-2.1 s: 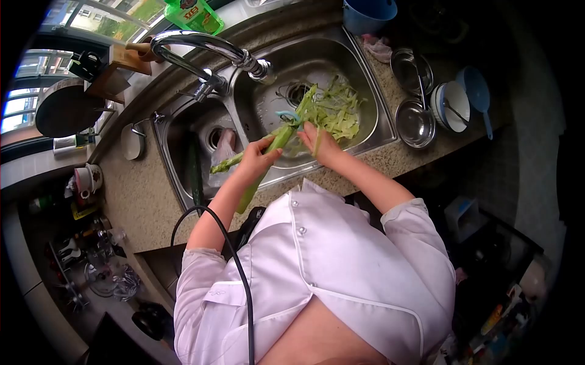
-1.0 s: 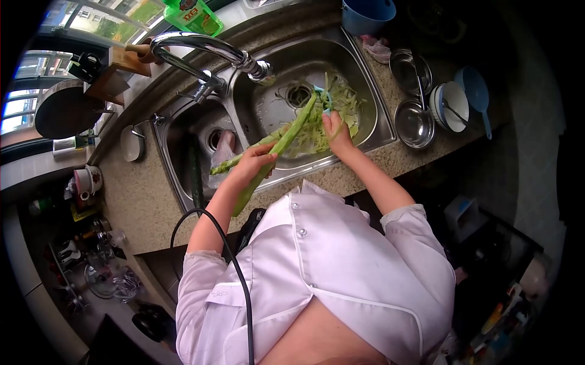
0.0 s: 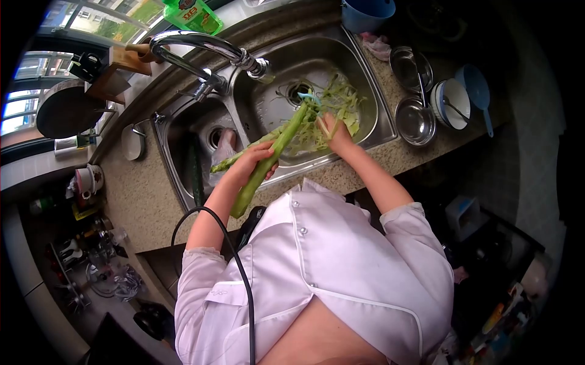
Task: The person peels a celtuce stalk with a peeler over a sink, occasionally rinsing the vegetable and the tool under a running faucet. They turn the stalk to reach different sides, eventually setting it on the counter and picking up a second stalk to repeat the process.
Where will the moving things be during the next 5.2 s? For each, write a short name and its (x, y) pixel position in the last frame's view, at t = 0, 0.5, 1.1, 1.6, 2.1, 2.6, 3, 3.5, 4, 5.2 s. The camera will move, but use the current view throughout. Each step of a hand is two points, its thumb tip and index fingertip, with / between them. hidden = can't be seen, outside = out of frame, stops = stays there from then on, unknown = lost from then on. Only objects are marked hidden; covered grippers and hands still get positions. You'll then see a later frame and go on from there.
long green peeled celtuce stalk: (273, 153) (279, 152) (265, 155) (263, 160) (271, 157) (267, 148) (267, 153) stops
light blue vegetable peeler: (317, 108) (319, 100) (305, 111) (296, 129) (313, 108) (328, 94) (314, 103) (305, 122) (290, 133) (306, 108)
left hand: (272, 149)/(282, 142) (280, 148)/(289, 144) (283, 135)/(281, 122) (281, 136)/(285, 129) (284, 136)/(290, 131) (274, 135)/(278, 127) (276, 143)/(277, 131) (280, 146)/(280, 131) (270, 141)/(274, 132) (283, 129)/(285, 121)
right hand: (317, 122)/(324, 123) (312, 95)/(310, 101) (307, 119)/(315, 119) (299, 138)/(305, 134) (306, 101)/(303, 107) (322, 99)/(322, 104) (314, 110)/(320, 112) (307, 129)/(313, 128) (294, 142)/(298, 138) (308, 117)/(310, 119)

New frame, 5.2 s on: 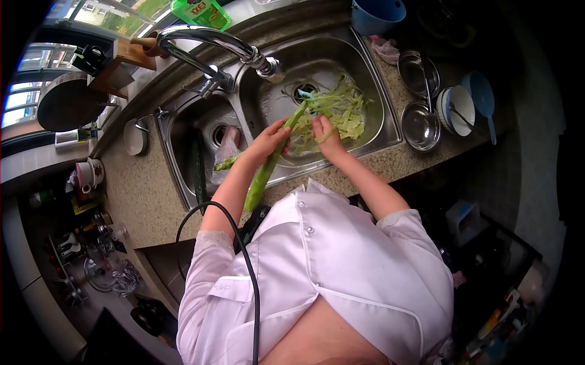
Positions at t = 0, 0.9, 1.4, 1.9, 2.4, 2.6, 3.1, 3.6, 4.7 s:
long green peeled celtuce stalk: (272, 156) (273, 148) (274, 150) (266, 146) (263, 147) (262, 147) (263, 148) (267, 152) (278, 151)
light blue vegetable peeler: (314, 109) (337, 98) (335, 98) (313, 123) (297, 134) (295, 136) (310, 124) (320, 114) (332, 98)
left hand: (289, 129)/(292, 121) (282, 126)/(291, 130) (283, 124)/(289, 131) (286, 132)/(289, 119) (279, 136)/(281, 126) (277, 139)/(278, 130) (280, 138)/(280, 132) (284, 139)/(290, 130) (290, 147)/(292, 137)
right hand: (315, 118)/(317, 120) (335, 106)/(340, 109) (330, 105)/(337, 110) (316, 117)/(315, 135) (303, 125)/(302, 148) (300, 129)/(302, 153) (316, 118)/(318, 142) (313, 117)/(312, 122) (329, 103)/(336, 104)

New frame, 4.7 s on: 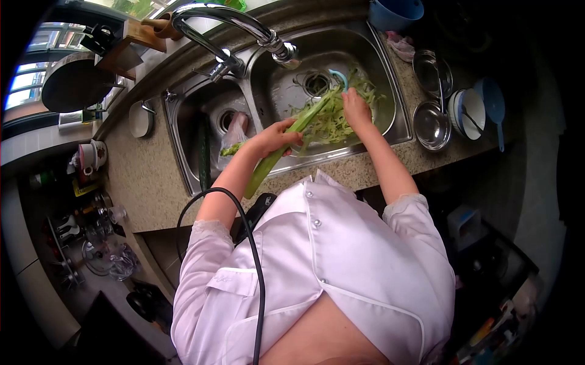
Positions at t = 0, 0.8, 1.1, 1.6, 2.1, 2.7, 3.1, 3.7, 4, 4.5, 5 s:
light blue vegetable peeler: (346, 89) (367, 94) (316, 123) (317, 126) (357, 105) (362, 95) (343, 100) (340, 95) (346, 91) (355, 95) (354, 98)
left hand: (301, 136)/(302, 126) (302, 134)/(301, 123) (303, 134)/(300, 122) (301, 135)/(299, 125) (301, 133)/(299, 125) (301, 135)/(303, 132) (298, 137)/(302, 134) (305, 139)/(306, 137) (307, 118)/(310, 114) (305, 121)/(309, 120) (301, 117)/(303, 115)
right hand: (342, 94)/(349, 96) (358, 100)/(362, 105) (316, 131)/(324, 128) (318, 134)/(326, 132) (351, 110)/(355, 113) (355, 100)/(360, 103) (340, 107)/(347, 108) (331, 91)/(330, 95) (332, 95)/(335, 100) (351, 97)/(355, 102) (350, 102)/(356, 106)

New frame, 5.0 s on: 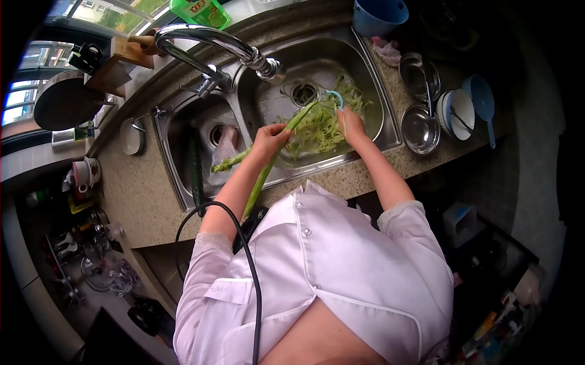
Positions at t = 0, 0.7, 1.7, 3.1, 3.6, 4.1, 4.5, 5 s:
light blue vegetable peeler: (341, 107) (321, 120) (325, 114) (342, 95) (336, 99) (320, 100) (313, 117) (320, 113)
left hand: (289, 130)/(291, 128) (294, 131)/(294, 128) (292, 133)/(293, 127) (291, 129)/(300, 139) (290, 125)/(301, 136) (297, 131)/(303, 133) (293, 129)/(299, 126) (295, 132)/(300, 127)
right hand: (337, 111)/(344, 115) (319, 127)/(326, 128) (321, 122)/(328, 124) (337, 103)/(345, 105) (330, 105)/(336, 107) (308, 101)/(309, 105) (311, 125)/(319, 128) (318, 120)/(326, 123)

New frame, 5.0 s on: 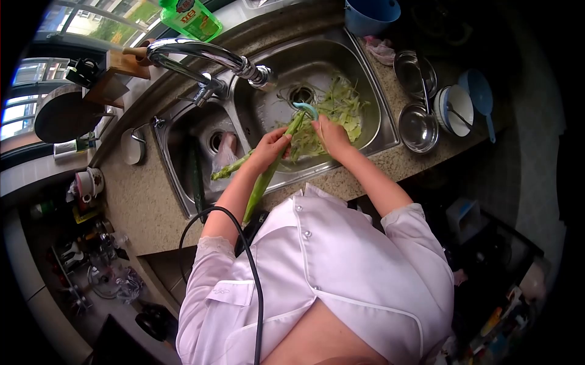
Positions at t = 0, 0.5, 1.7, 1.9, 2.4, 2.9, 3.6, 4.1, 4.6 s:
long green peeled celtuce stalk: (271, 164) (275, 163) (264, 158) (265, 160) (263, 164) (263, 167) (264, 162) (274, 134) (297, 110)
light blue vegetable peeler: (315, 117) (327, 110) (321, 104) (307, 115) (309, 99) (314, 109) (318, 132) (287, 145) (309, 114)
left hand: (291, 137)/(296, 132) (292, 137)/(297, 133) (274, 127)/(283, 137) (274, 128)/(281, 139) (276, 129)/(285, 141) (279, 135)/(286, 148) (276, 126)/(286, 139) (273, 90)/(283, 93) (216, 86)/(219, 86)
right hand: (314, 123)/(322, 126) (326, 114)/(334, 120) (317, 109)/(317, 120) (304, 123)/(310, 127) (306, 110)/(304, 108) (309, 120)/(307, 119) (308, 133)/(304, 131) (272, 149)/(273, 144) (296, 99)/(295, 103)

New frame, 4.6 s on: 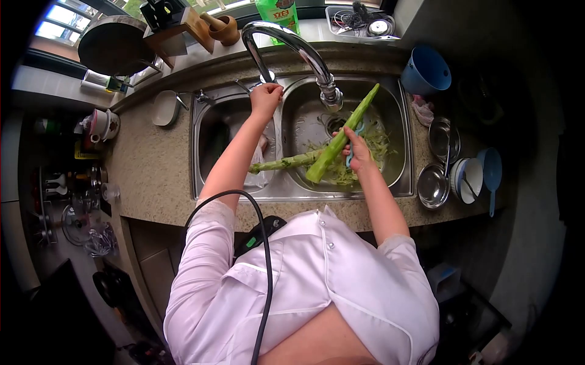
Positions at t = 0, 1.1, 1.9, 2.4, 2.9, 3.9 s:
long green peeled celtuce stalk: (343, 137) (349, 114) (307, 133) (297, 135) (311, 135) (333, 133)
light blue vegetable peeler: (352, 144) (350, 131) (334, 127) (341, 121) (348, 149) (362, 156)
left hand: (281, 88)/(282, 88) (337, 103)/(339, 102) (309, 144)/(306, 141) (300, 148)/(297, 146) (314, 152)/(314, 140) (334, 144)/(334, 140)
right hand: (346, 127)/(342, 130) (353, 108)/(351, 110) (331, 117)/(326, 115) (339, 128)/(343, 124) (351, 142)/(346, 158) (364, 149)/(357, 158)

